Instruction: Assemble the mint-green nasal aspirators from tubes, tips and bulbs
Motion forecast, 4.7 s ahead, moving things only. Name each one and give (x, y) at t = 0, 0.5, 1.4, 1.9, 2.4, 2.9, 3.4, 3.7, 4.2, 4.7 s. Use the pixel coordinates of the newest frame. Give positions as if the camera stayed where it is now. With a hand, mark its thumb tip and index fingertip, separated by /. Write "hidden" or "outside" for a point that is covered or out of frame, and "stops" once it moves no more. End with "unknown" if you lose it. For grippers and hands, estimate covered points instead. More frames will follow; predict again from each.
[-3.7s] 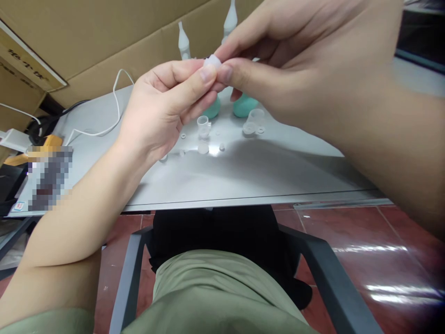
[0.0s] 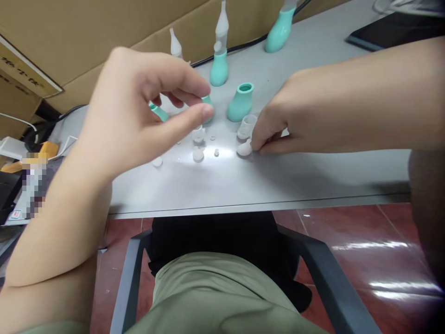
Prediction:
small white nozzle tip: (157, 162) (157, 162) (156, 160) (158, 159) (158, 161) (158, 118) (161, 119) (162, 120) (166, 126) (166, 129)
tiny translucent valve: (177, 160) (177, 160) hidden hidden hidden (157, 116) (159, 117) hidden hidden hidden
left hand: (207, 114)/(214, 105) (165, 137)/(167, 115) (150, 166)/(160, 165) (151, 164)/(160, 166) (156, 167)/(156, 167) (163, 130)/(151, 125) (166, 125)/(154, 128) (160, 145)/(154, 128) (165, 160)/(153, 133) (164, 161)/(156, 135)

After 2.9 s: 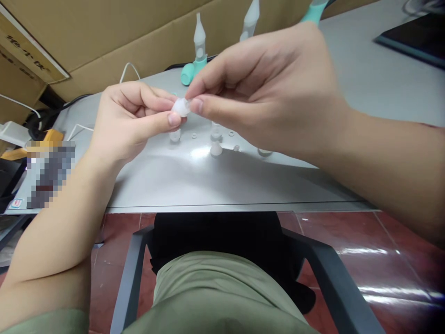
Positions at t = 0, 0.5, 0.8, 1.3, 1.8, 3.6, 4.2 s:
small white nozzle tip: (181, 108) (183, 109) (186, 110) (189, 117) (189, 120) (187, 122) (184, 115)
left hand: (188, 121)/(171, 115) (192, 115)/(173, 120) (186, 136)/(175, 118) (187, 153)/(174, 124) (185, 155)/(174, 126) (190, 142)/(180, 126) (181, 144)/(171, 122)
right hand: (190, 96)/(183, 107) (191, 99)/(179, 104) (190, 103)/(191, 105) (185, 116)/(193, 114) (183, 116)/(192, 110) unknown

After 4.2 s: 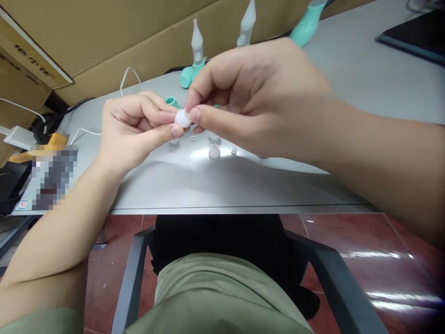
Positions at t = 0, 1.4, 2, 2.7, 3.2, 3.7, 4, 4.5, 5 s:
small white nozzle tip: (181, 119) (183, 122) (190, 137) (191, 139) (165, 147) (172, 153) stops
small clear tube: (175, 142) (175, 142) (175, 142) (175, 142) (175, 142) (172, 134) (172, 136) (184, 121) (184, 122)
tiny white ring: (193, 139) (193, 139) hidden hidden hidden hidden hidden (189, 114) (187, 117)
left hand: (179, 147)/(169, 125) (182, 132)/(172, 129) (194, 154)/(182, 143) (202, 152)/(179, 149) (163, 158)/(168, 150) (173, 146)/(176, 131) (169, 141)/(172, 141) (180, 128)/(182, 123) (190, 138)/(191, 122)
right hand: (189, 114)/(190, 119) (193, 114)/(184, 122) (186, 138)/(194, 132) (181, 142)/(186, 130) (188, 129)/(196, 139) (195, 143)/(198, 144) (207, 143)/(205, 148) (190, 108)/(186, 115) (189, 115)/(186, 120)

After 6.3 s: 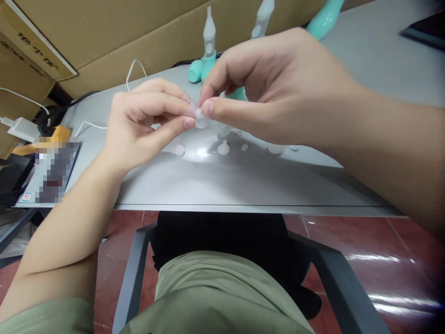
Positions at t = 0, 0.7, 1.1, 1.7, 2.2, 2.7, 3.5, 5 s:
small clear tube: (199, 117) (196, 112) (197, 107) (196, 115) (199, 107) (208, 85) (216, 75) (212, 104)
small mint-green bulb: hidden hidden hidden hidden hidden (182, 107) (190, 127) (196, 145)
left hand: (196, 119)/(202, 125) (247, 146)/(252, 87) (211, 124)/(203, 119) (201, 122)/(196, 121) (195, 113)/(201, 108) (184, 115)/(183, 91) (209, 106)/(201, 124) (225, 128)/(209, 144)
right hand: (203, 110)/(204, 115) (198, 113)/(203, 109) (194, 124)/(202, 106) (196, 124)/(208, 119) (195, 113)/(187, 98) (214, 88)/(190, 80) (209, 78)/(205, 65) (208, 112)/(211, 96)

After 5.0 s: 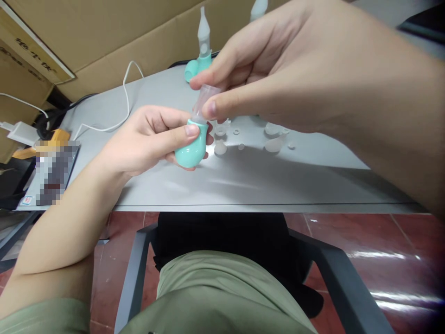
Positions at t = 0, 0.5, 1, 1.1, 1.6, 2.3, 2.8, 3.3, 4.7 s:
small white nozzle tip: hidden hidden hidden hidden (175, 150) (184, 143) (201, 96) (203, 103) (201, 99)
small clear tube: (204, 104) (205, 115) (201, 107) (192, 92) (168, 88) (177, 104) (191, 111) (193, 115) (190, 112)
small mint-green bulb: (191, 146) (190, 153) (188, 146) (179, 135) (155, 120) (164, 130) (172, 135) (171, 136) (170, 128)
left hand: (218, 127)/(205, 144) (213, 141)/(204, 148) (212, 129)/(202, 139) (201, 112)/(195, 125) (173, 91)/(166, 105) (188, 112)/(183, 122) (202, 117)/(192, 128) (207, 125)/(196, 133) (200, 116)/(192, 126)
right hand: (203, 112)/(204, 97) (204, 124)/(200, 109) (195, 120)/(184, 94) (193, 108)/(173, 78) (184, 147)/(181, 153) (187, 129)/(189, 141) (205, 85)/(194, 86) (204, 100)/(200, 99) (203, 100)/(186, 94)

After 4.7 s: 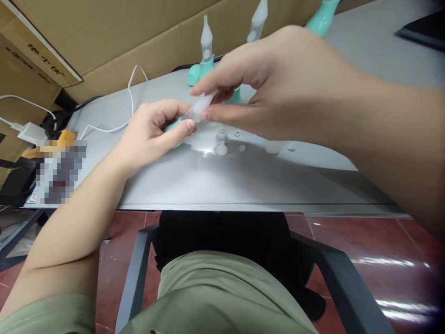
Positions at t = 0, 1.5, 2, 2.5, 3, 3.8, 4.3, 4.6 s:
small white nozzle tip: (204, 102) (173, 73) stops
small clear tube: (193, 114) (177, 88) stops
small mint-green bulb: (174, 130) (182, 106) stops
medium white nozzle tip: (221, 148) (221, 148) (222, 151) (223, 149) (225, 126) (224, 128) (227, 134) (227, 136)
small translucent valve: (242, 148) (242, 148) (240, 145) (238, 141) (233, 118) (232, 121) hidden hidden
right hand: (205, 103)/(189, 97) (246, 138)/(243, 140) unknown

